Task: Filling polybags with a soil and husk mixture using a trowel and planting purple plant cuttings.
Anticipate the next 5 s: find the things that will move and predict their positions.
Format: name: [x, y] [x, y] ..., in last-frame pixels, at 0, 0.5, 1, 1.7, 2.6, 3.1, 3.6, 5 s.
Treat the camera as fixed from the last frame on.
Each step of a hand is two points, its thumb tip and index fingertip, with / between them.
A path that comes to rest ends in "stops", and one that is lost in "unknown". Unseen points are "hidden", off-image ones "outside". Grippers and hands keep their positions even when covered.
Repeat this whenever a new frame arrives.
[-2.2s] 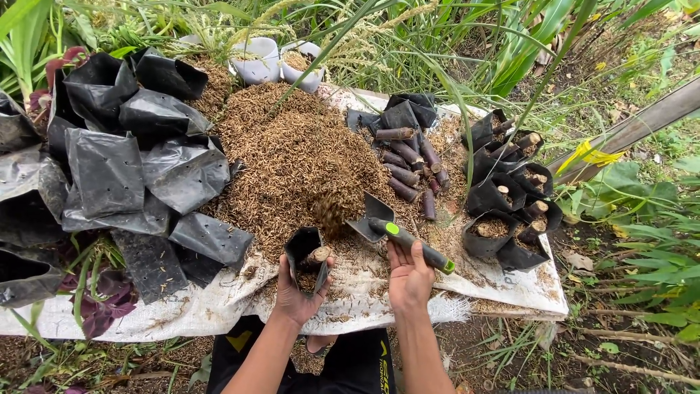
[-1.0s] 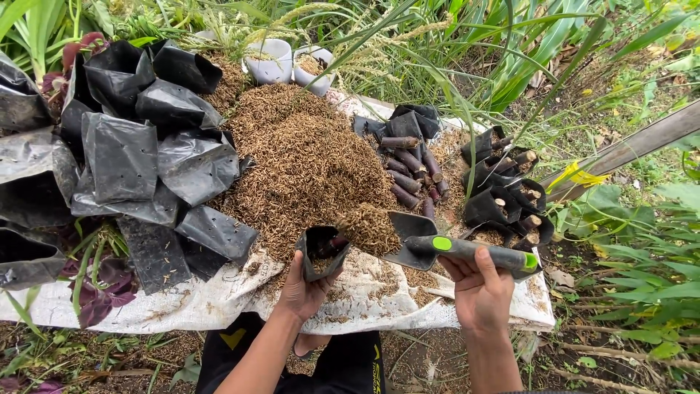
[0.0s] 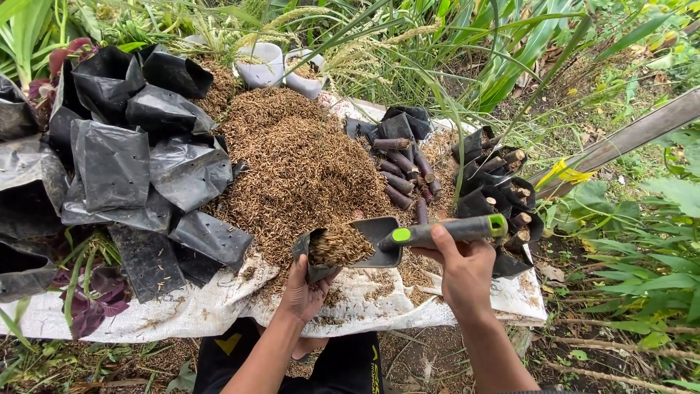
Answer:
garden trowel with grey and green handle: [401, 236] [386, 213] [463, 230] [404, 253] [413, 254] [408, 246] [394, 243] [403, 246]
small black polybag: [315, 256] [325, 254] [326, 245] [289, 235] [287, 239] [282, 241] [295, 249] [314, 263]
purple plant cutting: hidden hidden [352, 223] [315, 206] [313, 209] [307, 211] [322, 223] [327, 248]
left hand: [304, 253]/[315, 240] [314, 251]/[324, 236] [305, 246]/[324, 233] [263, 241]/[286, 222] [260, 245]/[283, 226] [254, 250]/[278, 231] [270, 254]/[291, 234] [294, 259]/[321, 247]
right hand: [437, 226]/[438, 222] [394, 195]/[410, 197] [514, 208]/[517, 211] [432, 239]/[432, 251] [443, 235]/[443, 244] [438, 253]/[438, 257] [415, 255]/[411, 254] [336, 250]/[321, 220]

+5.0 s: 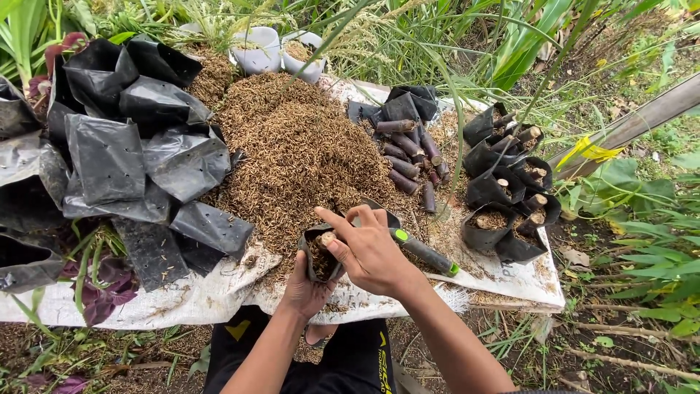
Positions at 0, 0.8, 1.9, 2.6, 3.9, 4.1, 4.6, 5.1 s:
small black polybag: [317, 255] [321, 259] [320, 255] [322, 250] [320, 248] [321, 242] [333, 242] [344, 242]
purple plant cutting: [327, 240] [333, 255] [323, 257] [329, 258] [326, 240] [325, 233] [342, 235] [331, 249]
left hand: [296, 251]/[323, 238] [296, 254]/[326, 243] [289, 254]/[319, 241] [294, 258]/[327, 249] [291, 247]/[323, 235] [288, 238]/[323, 231] [294, 227]/[332, 227] [324, 233]/[324, 219]
right hand: [333, 242]/[318, 211] [346, 259]/[313, 222] [352, 270]/[340, 255] [339, 312]/[343, 308] [364, 258]/[344, 224] [363, 247]/[362, 218] [359, 235]/[358, 245] [370, 232]/[363, 242]

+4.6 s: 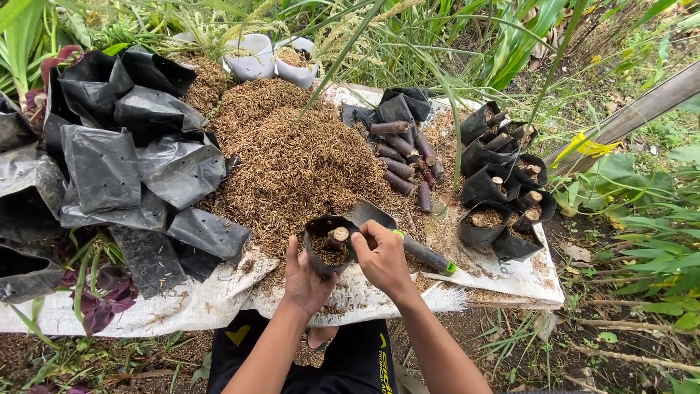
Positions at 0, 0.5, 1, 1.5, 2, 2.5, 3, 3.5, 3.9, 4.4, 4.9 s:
garden trowel with grey and green handle: [398, 235] [398, 235] [398, 235] [398, 232] [390, 231] [395, 192] [365, 180] [370, 201] [370, 204] [369, 213] [377, 237]
small black polybag: [329, 244] [341, 244] [338, 247] [342, 245] [340, 244] [341, 243] [338, 250] stops
purple plant cutting: [338, 236] [327, 251] [336, 247] [337, 241] stops
left hand: [290, 230]/[329, 229] [320, 235]/[320, 221] [339, 234]/[332, 226] [345, 230]/[339, 226] stops
right hand: [355, 237]/[354, 246] [367, 233]/[360, 243] [358, 242]/[353, 248] [387, 240]/[399, 223] [402, 242]/[393, 231] [393, 210]/[389, 188] [356, 200]/[370, 171] [356, 216]/[354, 201] [352, 216]/[349, 205] [360, 225]/[357, 206] [367, 244]/[364, 244]

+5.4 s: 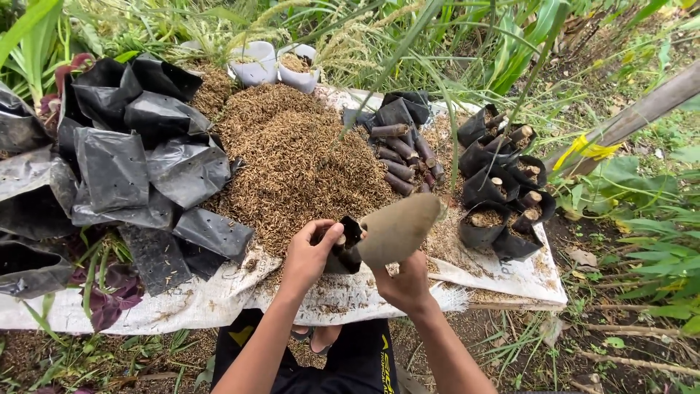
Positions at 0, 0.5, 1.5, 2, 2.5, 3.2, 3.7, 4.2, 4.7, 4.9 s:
garden trowel with grey and green handle: [387, 239] [370, 246] [352, 237] [443, 206] [377, 189] [353, 204] [431, 153] [429, 240] [381, 222] [385, 221]
small black polybag: [343, 247] [337, 249] [327, 258] [339, 249] [341, 251] [337, 257] [342, 246] stops
left hand: [345, 224]/[338, 223] [346, 223]/[340, 223] [334, 221]/[337, 219] [353, 228]/[341, 222] [357, 233]/[341, 222] [356, 241]/[344, 223] [359, 236]/[342, 222] [354, 239]/[339, 225] stops
right hand: [363, 248]/[361, 248] [359, 260]/[354, 264] [358, 230]/[365, 212] [407, 219]/[410, 203] [359, 212]/[364, 195] [343, 225]/[338, 210] [407, 182]/[415, 163] [434, 249]/[427, 231] [386, 231]/[381, 215] [388, 231]/[381, 215]

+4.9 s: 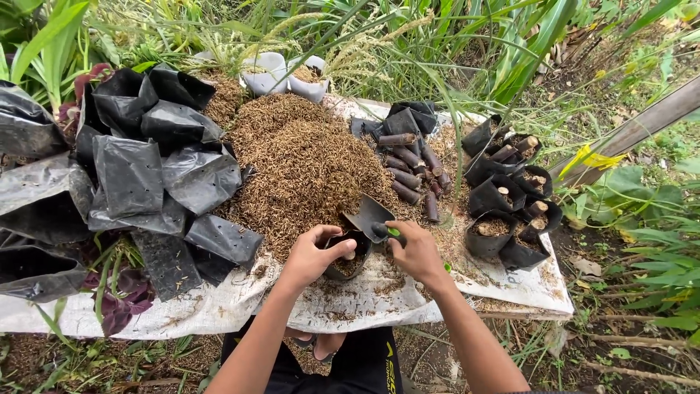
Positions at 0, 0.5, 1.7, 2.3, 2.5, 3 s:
garden trowel with grey and green handle: [388, 231] [433, 245] [421, 240] [399, 235] [406, 229] [442, 247]
right hand: [391, 241]/[385, 225] [440, 259]/[429, 240] [440, 248]/[424, 241] [421, 244]/[413, 241] [428, 238]/[421, 236] [449, 256]/[439, 243]

